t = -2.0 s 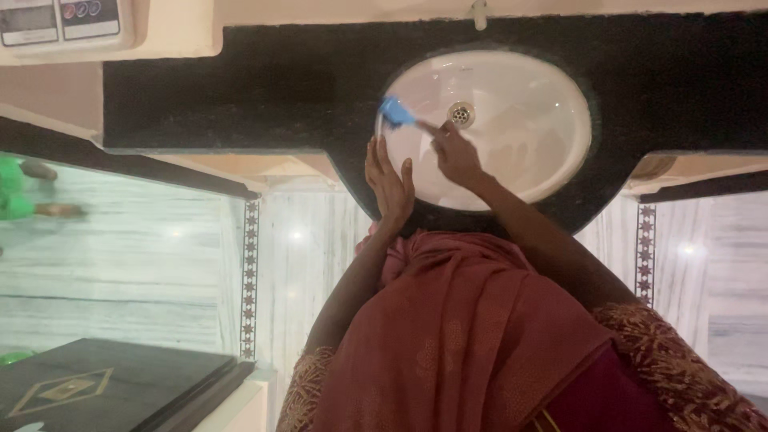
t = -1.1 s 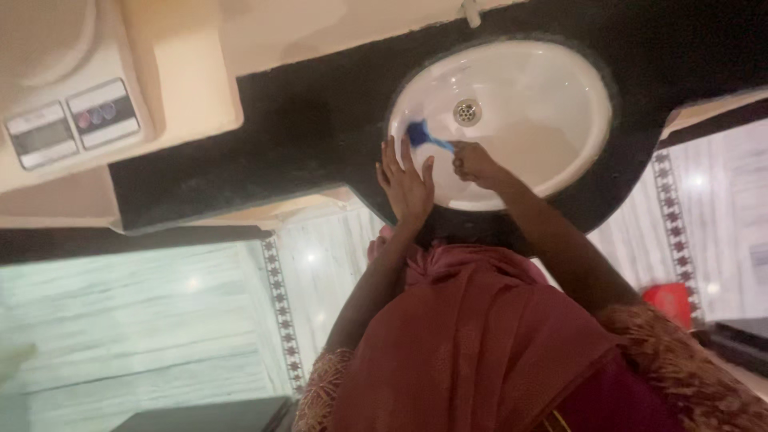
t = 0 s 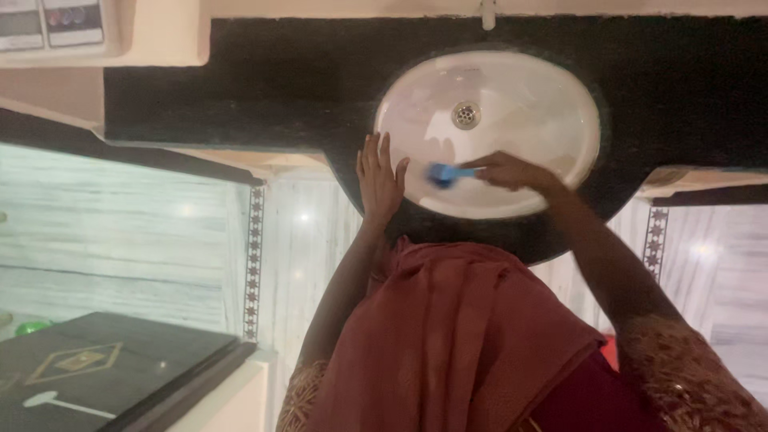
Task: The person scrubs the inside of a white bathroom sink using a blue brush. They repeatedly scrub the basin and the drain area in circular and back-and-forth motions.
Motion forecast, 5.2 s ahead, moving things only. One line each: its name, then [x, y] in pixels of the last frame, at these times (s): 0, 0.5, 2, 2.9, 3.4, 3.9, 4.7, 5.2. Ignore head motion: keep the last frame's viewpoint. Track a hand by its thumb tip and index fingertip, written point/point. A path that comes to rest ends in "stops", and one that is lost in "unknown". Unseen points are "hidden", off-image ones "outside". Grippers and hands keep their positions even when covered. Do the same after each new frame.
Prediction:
blue scrub brush: [457, 173] [416, 158] [427, 116] [433, 165] [424, 126] [403, 110] [407, 140] [427, 125]
left hand: [405, 160]/[384, 135] [395, 153]/[364, 131] [406, 154]/[376, 132] stops
right hand: [477, 170]/[463, 162] [440, 171]/[425, 154] [454, 136]/[447, 116] [459, 162]/[456, 160] [444, 141]/[442, 136] [445, 117]/[439, 119] [447, 143]/[439, 146] [459, 137]/[448, 138]

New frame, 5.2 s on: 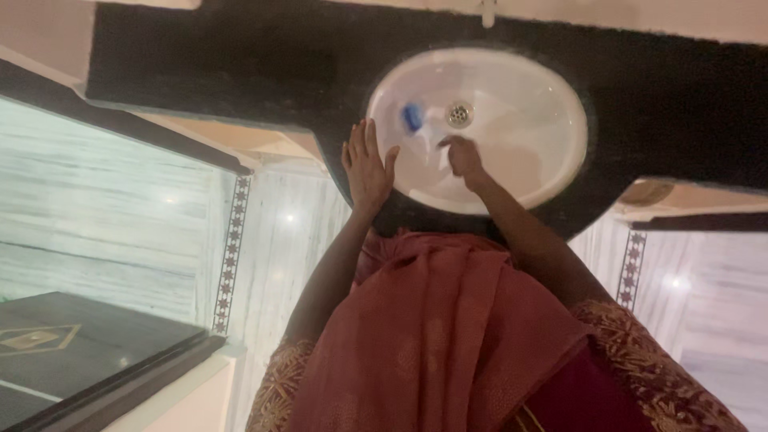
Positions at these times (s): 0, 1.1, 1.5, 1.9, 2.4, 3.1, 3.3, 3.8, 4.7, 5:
blue scrub brush: [420, 124] [512, 208] [448, 183] [410, 165] [420, 125] [439, 121] [528, 149] [536, 199] [529, 97] [449, 129]
left hand: [395, 148]/[369, 121] [390, 149]/[371, 125] [400, 155]/[385, 132] [404, 156]/[387, 130] [413, 155]/[393, 130] [416, 157]/[397, 135] [417, 155]/[398, 133] [417, 158]/[403, 135] [419, 178]/[415, 156] [433, 159]/[440, 165]
right hand: [449, 140]/[439, 140] [534, 208]/[530, 200] [477, 191]/[470, 179] [437, 172]/[429, 162] [434, 140]/[435, 124] [453, 130]/[451, 121] [520, 166]/[517, 158] [562, 197]/[564, 190] [520, 120]/[527, 109] [458, 155]/[462, 138]

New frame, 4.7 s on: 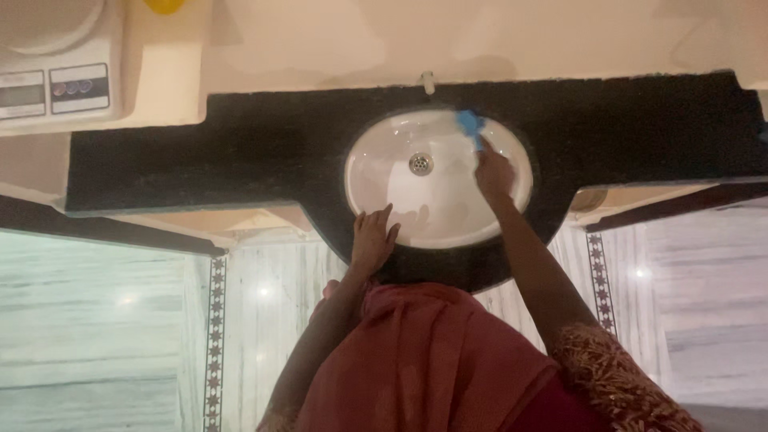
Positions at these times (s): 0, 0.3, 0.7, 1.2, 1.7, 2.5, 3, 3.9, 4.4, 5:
blue scrub brush: [475, 133] [413, 174] [416, 167] [377, 139] [366, 155] [383, 157] [407, 158] [381, 179] [409, 196] [370, 174]
left hand: [396, 224]/[388, 205] [405, 204]/[413, 208] [418, 191]/[415, 192] [375, 160]/[371, 155] [367, 179]/[364, 174] [380, 185]/[378, 177] [399, 179]/[397, 175] [381, 197]/[381, 194] [415, 231]/[404, 206] [377, 232]/[373, 214]
right hand: [473, 154]/[476, 143] [427, 195]/[426, 180] [476, 233]/[474, 218] [476, 238]/[472, 230] [478, 235]/[472, 228] [479, 236]/[474, 229] [477, 242]/[472, 235] [477, 243]/[472, 236] [410, 203]/[413, 189] [386, 192]/[380, 189]

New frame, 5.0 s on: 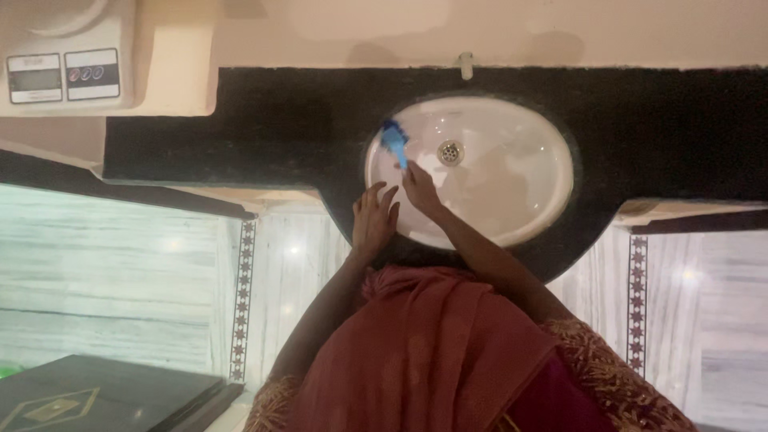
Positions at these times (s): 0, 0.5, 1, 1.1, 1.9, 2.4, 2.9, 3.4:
blue scrub brush: [398, 148] [410, 137] [448, 133] [430, 137] [460, 141] [426, 169] [416, 143] [413, 136]
left hand: [397, 206]/[395, 188] [398, 200]/[397, 182] [395, 197]/[392, 182] [395, 195]/[393, 181] [394, 195]/[397, 180] [380, 184]/[381, 171] [384, 159]/[378, 141] [344, 197]/[340, 179]
right hand: [412, 168]/[407, 164] [430, 162]/[427, 151] [469, 156]/[465, 147] [460, 155]/[454, 148] [463, 157]/[466, 150] [448, 173]/[442, 165] [428, 166]/[430, 144] [426, 153]/[427, 130]

